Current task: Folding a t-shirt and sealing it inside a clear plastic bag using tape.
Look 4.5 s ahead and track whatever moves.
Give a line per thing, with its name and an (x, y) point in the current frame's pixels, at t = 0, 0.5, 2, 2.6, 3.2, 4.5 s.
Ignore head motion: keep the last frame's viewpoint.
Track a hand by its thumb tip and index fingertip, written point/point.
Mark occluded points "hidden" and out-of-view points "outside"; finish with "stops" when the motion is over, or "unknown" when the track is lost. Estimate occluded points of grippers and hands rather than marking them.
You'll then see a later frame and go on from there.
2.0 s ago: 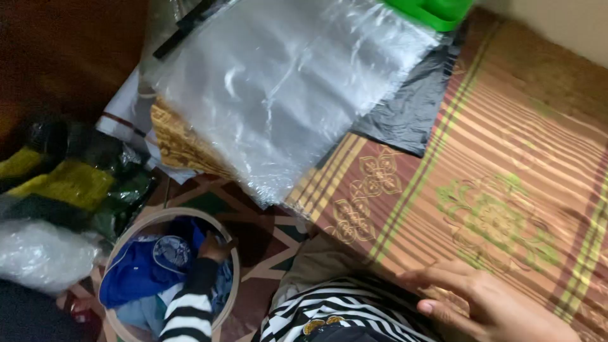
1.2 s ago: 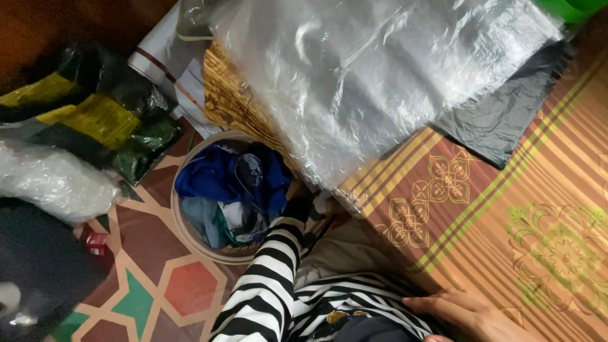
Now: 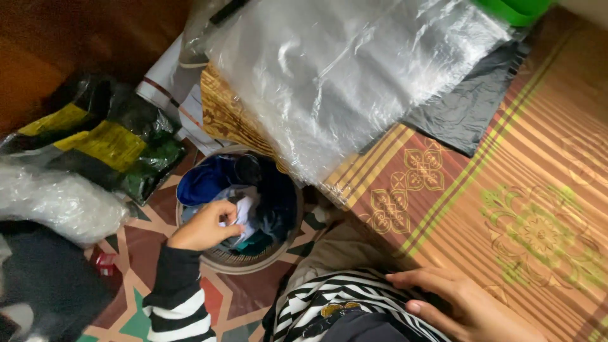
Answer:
palm-print t-shirt: (243, 211) (315, 227) (561, 241) outside (520, 191) outside
left hand: (242, 228)/(226, 224) (344, 249)/(334, 223) (395, 250)/(419, 203) outside (570, 91)/(579, 69) (562, 80)/(521, 69)
right hand: (409, 306)/(389, 282) (335, 245)/(335, 237) outside unknown

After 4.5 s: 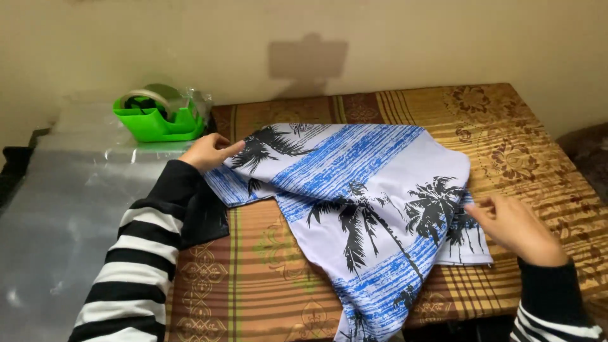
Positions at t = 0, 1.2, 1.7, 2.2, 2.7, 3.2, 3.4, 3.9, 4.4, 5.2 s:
palm-print t-shirt: (366, 204) (345, 195) (375, 66) (361, 156) (358, 218) (354, 218) (353, 215) (346, 207) (352, 207) (352, 207)
left hand: (245, 147)/(225, 155) (174, 205)/(179, 213) outside (185, 222)/(201, 207) (216, 341)/outside (248, 150)/(236, 148) (253, 119)/(238, 114) (247, 115)/(236, 102) (263, 159)/(241, 144) (247, 308)/(258, 273)
right hand: (462, 207)/(475, 203) (533, 246)/(526, 229) (556, 22)/(558, 5) (542, 194)/(530, 176) (556, 303)/(519, 253) (452, 158)/(454, 142) (441, 121)/(461, 117) (428, 119)/(446, 104) (353, 162)/(355, 146) (469, 259)/(473, 222)

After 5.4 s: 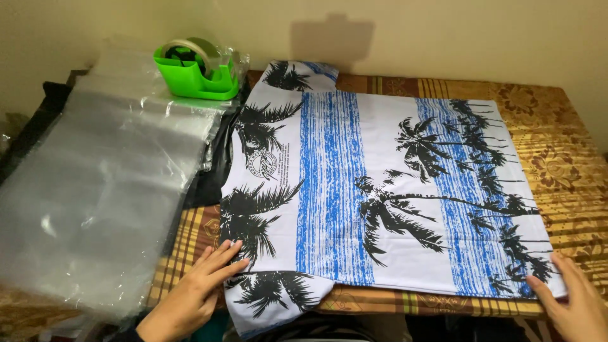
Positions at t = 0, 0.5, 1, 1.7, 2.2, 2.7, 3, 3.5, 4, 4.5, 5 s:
palm-print t-shirt: (375, 190) (375, 190) (374, 190) (371, 191) (374, 188) (376, 201) (374, 192) (366, 177) stops
left hand: (219, 285)/(249, 257) (239, 308)/(269, 273) (245, 310)/(263, 274) (235, 307)/(253, 284) (230, 298)/(250, 283) (226, 336)/(229, 317) (225, 264)/(233, 252) (238, 170)/(231, 160) (228, 228)/(209, 243) (225, 241)/(204, 236) (326, 293)/(334, 246)
right hand: (528, 275)/(546, 250) (435, 287)/(441, 254) (321, 283)/(306, 261) (531, 271)/(558, 262) (557, 288)/(558, 256) unknown

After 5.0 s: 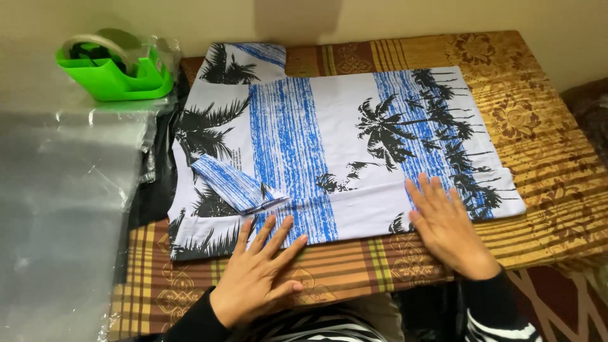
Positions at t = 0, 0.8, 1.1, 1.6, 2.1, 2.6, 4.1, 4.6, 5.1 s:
palm-print t-shirt: (337, 157) (335, 157) (342, 157) (343, 153) (334, 163) (342, 170) (337, 181) (335, 179) (337, 176)
left hand: (303, 286)/(305, 237) (238, 234)/(231, 226) (245, 235)/(234, 220) (253, 238)/(236, 201) (225, 102)/(212, 92) (213, 57)/(217, 49) (201, 160)/(191, 151) (198, 212)/(205, 199) (234, 159)/(219, 125)
right hand: (412, 211)/(411, 178) (265, 204)/(241, 188) (274, 151)/(277, 144) (294, 167)/(287, 149) (426, 80)/(433, 73) (429, 85)/(430, 80) (286, 140)/(293, 140) (296, 199)/(291, 186) (277, 217)/(260, 201)

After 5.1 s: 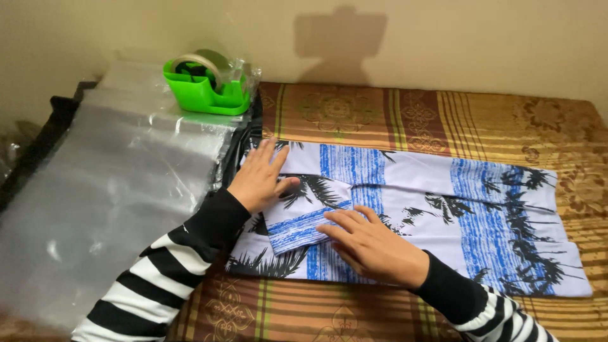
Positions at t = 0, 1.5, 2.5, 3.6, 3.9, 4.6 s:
left hand: (296, 182)/(286, 148) (401, 223)/(398, 171) (372, 257)/(380, 187) (379, 247)/(375, 181) (366, 205)/(352, 169) (314, 174)/(296, 142)
right hand: (336, 246)/(321, 228) (574, 185)/(582, 205) (407, 275)/(396, 241) (506, 196)/(514, 178) (444, 180)/(440, 160) (503, 175)/(511, 158)

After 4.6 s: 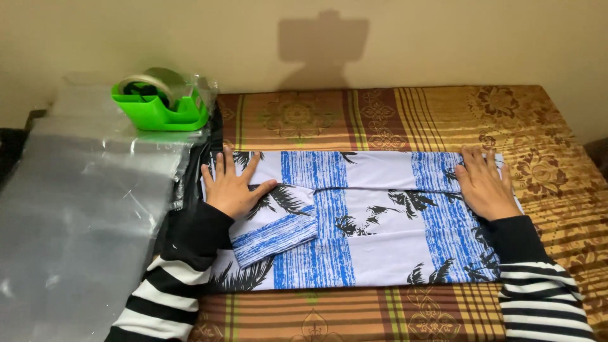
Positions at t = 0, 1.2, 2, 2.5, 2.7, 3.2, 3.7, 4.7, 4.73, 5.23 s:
palm-print t-shirt: (359, 219) (359, 219) (367, 216) (362, 217) (380, 215) (413, 210) (327, 217) (314, 216) stops
left hand: (276, 182)/(256, 151) (272, 170)/(263, 145) (403, 231)/(397, 186) (406, 230)/(398, 179) (423, 229)/(415, 177) (438, 216)/(428, 176) (240, 168)/(259, 170) (247, 181)/(241, 183) (247, 178)/(241, 181) (245, 169)/(238, 166)
right hand: (458, 165)/(465, 147) (516, 177)/(526, 180) (512, 177)/(510, 197) (512, 175)/(515, 185) (539, 169)/(544, 177) (569, 124)/(567, 134) (309, 149)/(315, 151) (363, 148)/(362, 144) (365, 151)/(364, 146) (366, 157)/(368, 152)

